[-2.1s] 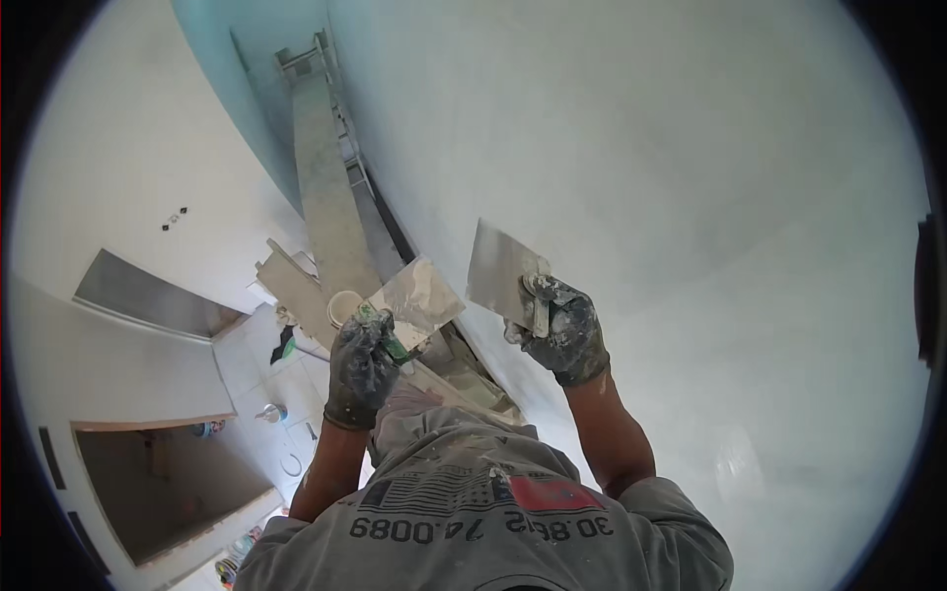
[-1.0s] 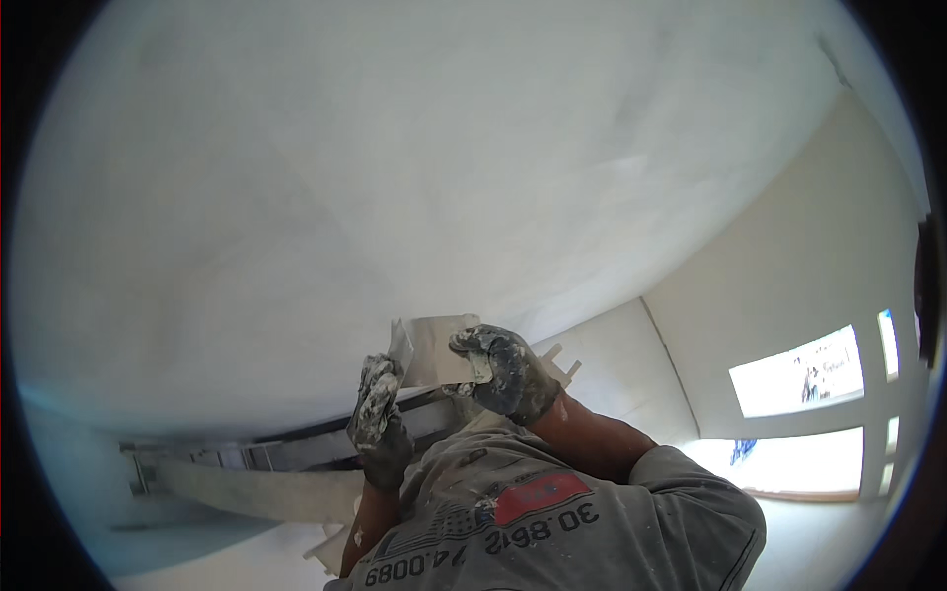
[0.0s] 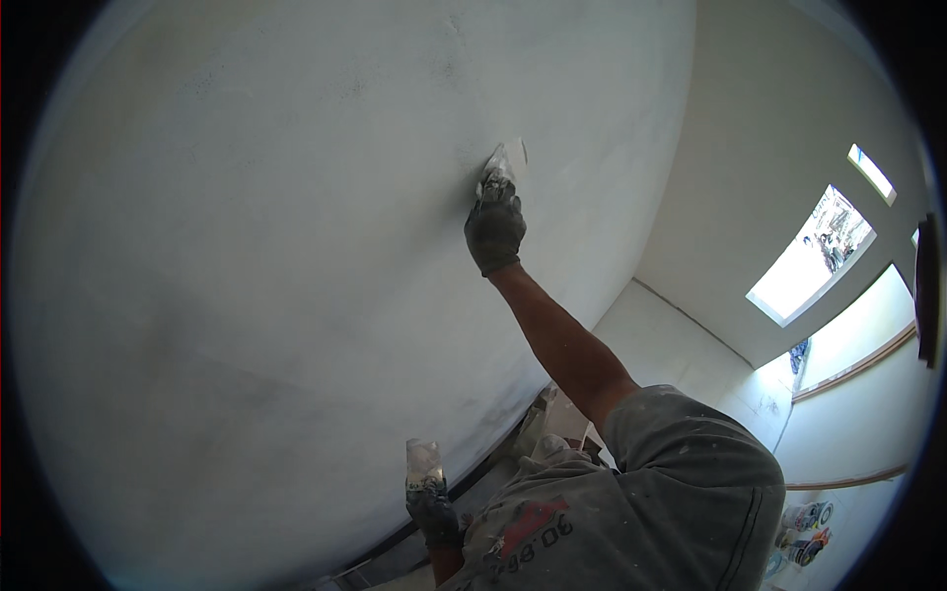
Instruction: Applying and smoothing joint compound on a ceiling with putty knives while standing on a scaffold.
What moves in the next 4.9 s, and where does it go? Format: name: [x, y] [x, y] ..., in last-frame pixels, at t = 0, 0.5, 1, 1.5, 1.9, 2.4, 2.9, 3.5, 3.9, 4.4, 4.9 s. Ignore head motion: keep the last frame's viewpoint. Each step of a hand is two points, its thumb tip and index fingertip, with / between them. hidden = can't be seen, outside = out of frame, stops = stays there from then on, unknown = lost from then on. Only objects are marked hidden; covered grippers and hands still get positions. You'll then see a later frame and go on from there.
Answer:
green-handled putty knife: [423, 467] [434, 457] [434, 461] [414, 464] [425, 474] [425, 476] [422, 479] [413, 487] [413, 492] [414, 488] [399, 488]
flat rectangular metal scraper: [497, 170] [532, 194] [495, 44] outside [313, 9] outside [504, 173] [485, 254] [485, 268] [489, 133] outside
left hand: [433, 484]/[429, 470] [444, 478]/[434, 461] [441, 476]/[433, 464] [419, 479]/[413, 467] [429, 488]/[427, 477] [431, 492]/[425, 480] [432, 493]/[433, 491] [426, 509]/[423, 503] [427, 511]/[419, 502] [419, 504]/[413, 492] [407, 502]/[399, 490]
right hand: [484, 206]/[495, 179] [539, 181]/[538, 176] [505, 1]/[500, 8] outside [303, 47]/[323, 46] [485, 18]/outside [517, 204]/[503, 182] [482, 275]/[491, 250] [477, 285]/[486, 262] [508, 109]/[497, 111] outside

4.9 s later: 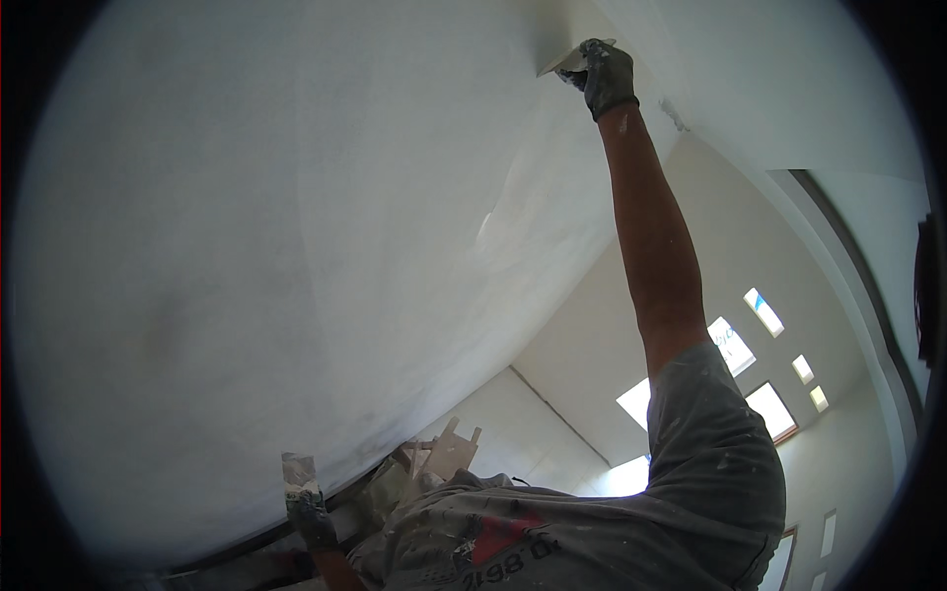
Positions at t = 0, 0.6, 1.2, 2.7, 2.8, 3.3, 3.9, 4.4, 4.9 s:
green-handled putty knife: [300, 476] [314, 474] [309, 485] [423, 300] [419, 295] [430, 305] [375, 357] [367, 361] [375, 363]
flat rectangular metal scraper: [573, 58] [524, 23] [475, 19] [484, 271] [474, 285] [454, 271] [580, 74] [482, 45] [485, 75]
left hand: [308, 493]/[298, 479] [326, 491]/[320, 480] [318, 510]/[309, 494] [407, 338]/[412, 312] [413, 331]/[416, 309] [424, 342]/[420, 317] [372, 383]/[365, 365] [364, 388]/[356, 369] [371, 386]/[366, 367]
right hand: [584, 43]/[576, 43] [508, 55]/[520, 32] [468, 56]/[465, 35] [502, 285]/[498, 262] [495, 295]/[488, 280] [485, 290]/[477, 271] [567, 78]/[573, 78] [465, 67]/[474, 42] [484, 109]/[485, 77]

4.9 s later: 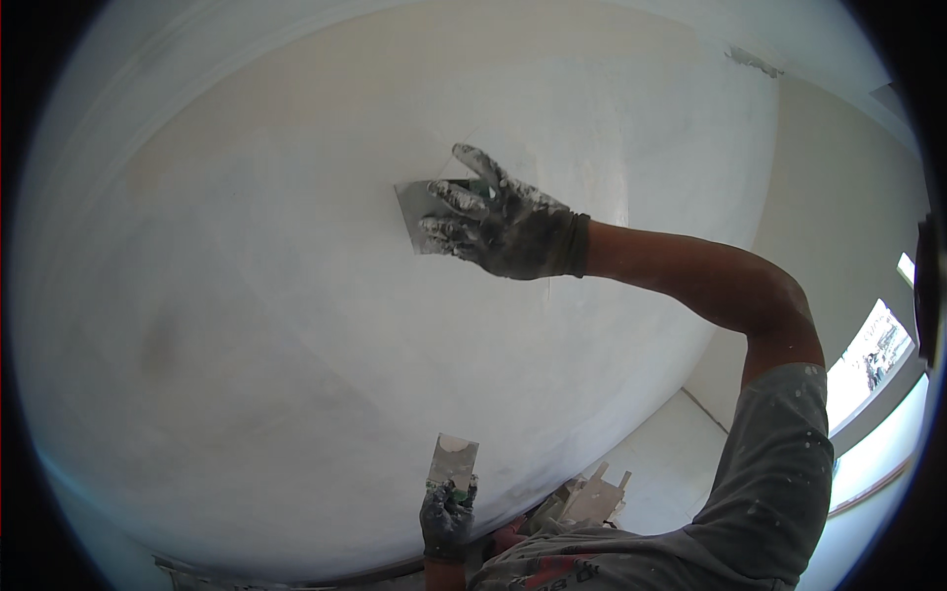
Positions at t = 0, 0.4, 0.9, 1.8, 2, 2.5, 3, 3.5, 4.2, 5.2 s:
green-handled putty knife: [453, 465] [455, 466] [451, 470] [444, 475] [443, 476] [444, 472] [436, 475] [437, 474] [444, 478] [446, 473]
flat rectangular metal scraper: [436, 214] [539, 188] [548, 322] [558, 357] [565, 326] [534, 330] [636, 311] [627, 241] [589, 121] [561, 274]
left hand: [444, 486]/[447, 467] [446, 487]/[449, 470] [438, 493]/[443, 477] [454, 501]/[448, 496] [441, 498]/[443, 491] [432, 494]/[439, 485] [444, 499]/[439, 491] [456, 495]/[451, 492] [436, 498]/[439, 487] [434, 492]/[442, 479]
right hand: [458, 248]/[430, 225] [555, 219]/[531, 197] [549, 346]/[538, 321] [556, 373]/[565, 355] [551, 334]/[562, 320] [521, 360]/[534, 334] [631, 317]/[633, 313] [642, 231]/[639, 233] [614, 147]/[594, 124] [561, 265]/[556, 258]

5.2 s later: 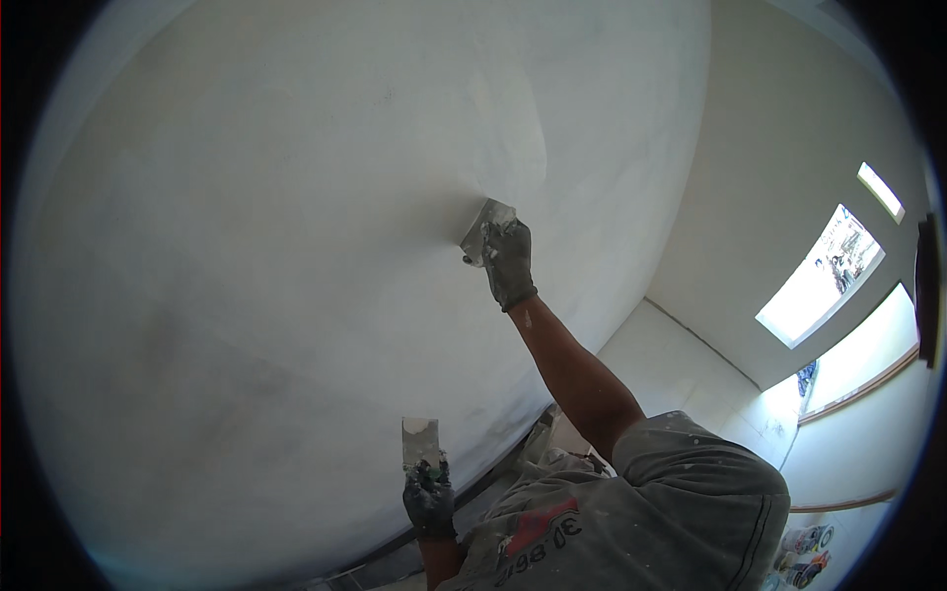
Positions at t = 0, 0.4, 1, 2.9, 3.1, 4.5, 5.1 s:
green-handled putty knife: [420, 446] [421, 440] [423, 440] [396, 443] [414, 405] [447, 413] [457, 419]
flat rectangular metal scraper: [487, 230] [452, 231] [370, 212] [440, 415] [469, 401] [494, 391] [618, 53]
left hand: [413, 468]/[418, 453] [412, 464]/[416, 447] [416, 464]/[418, 445] [427, 460]/[422, 445] [439, 442]/[434, 431] [455, 426]/[452, 405] [462, 407]/[458, 394]
right hand: [485, 222]/[480, 214] [450, 248]/[450, 233] [381, 253]/[373, 214] [466, 428]/[457, 405] [483, 394]/[468, 394] [520, 382]/[501, 380] [611, 72]/[618, 64]

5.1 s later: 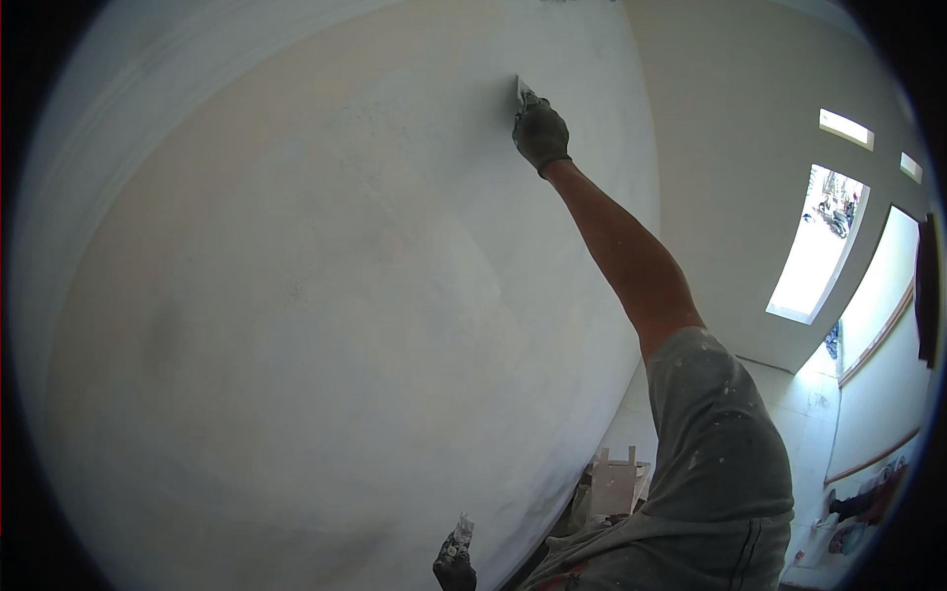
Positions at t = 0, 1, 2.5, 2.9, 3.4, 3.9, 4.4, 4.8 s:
green-handled putty knife: [463, 533] [492, 543] [503, 546] [509, 528] [508, 526] [497, 547] [519, 535] [516, 537]
flat rectangular metal scraper: [524, 96] [447, 198] [463, 110] [461, 153] [445, 120] [502, 67] [493, 76] [522, 163]
left hand: [465, 522]/[459, 508] [490, 555]/[489, 543] [497, 543]/[496, 530] [486, 535]/[482, 524] [515, 547]/[511, 539] [506, 561]/[497, 547] [516, 557]/[512, 551] [522, 557]/[514, 548]
right hand: [522, 120]/[528, 108] [454, 221]/[444, 185] [493, 132]/[473, 116] [486, 164]/[459, 151] [485, 135]/[455, 123] [528, 83]/[504, 67] [530, 92]/[504, 78] [546, 176]/[524, 163]

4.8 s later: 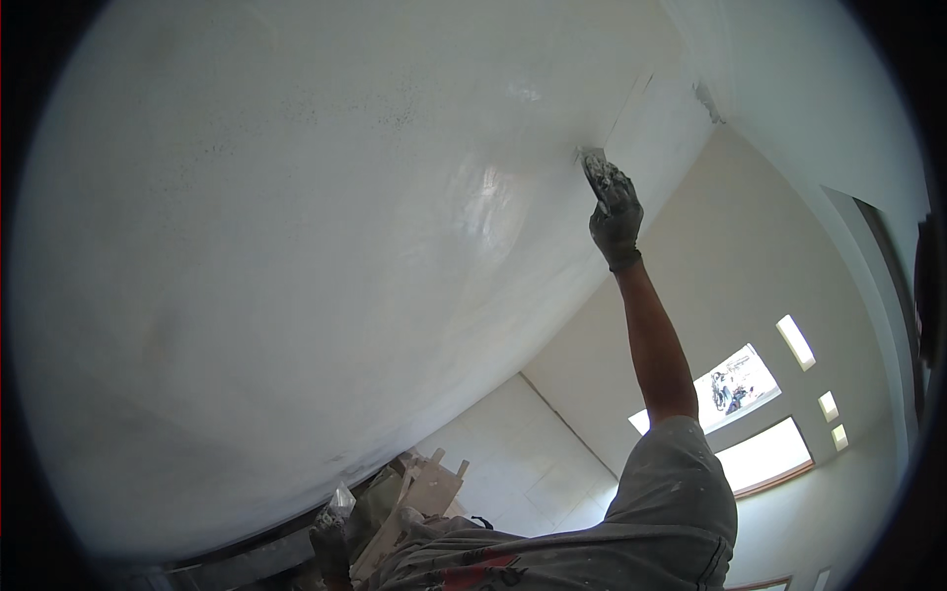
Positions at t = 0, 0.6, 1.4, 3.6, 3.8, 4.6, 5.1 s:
green-handled putty knife: [339, 505] [325, 514] [323, 505] [311, 534] [311, 529] [300, 545] [289, 539]
flat rectangular metal scraper: [596, 168] [657, 81] [654, 91] [605, 161] [569, 195] [550, 148] [515, 197]
left hand: [337, 529]/[333, 516] [327, 539]/[321, 532] [320, 532]/[316, 514] [320, 551]/[319, 544] [315, 554]/[312, 548] [305, 560]/[303, 558] [288, 560]/[283, 552]
right hand: [604, 194]/[601, 170] [661, 109]/[658, 88] [654, 119]/[658, 94] [612, 183]/[607, 157] [578, 219]/[575, 191] [575, 180]/[563, 142] [513, 188]/[511, 172]

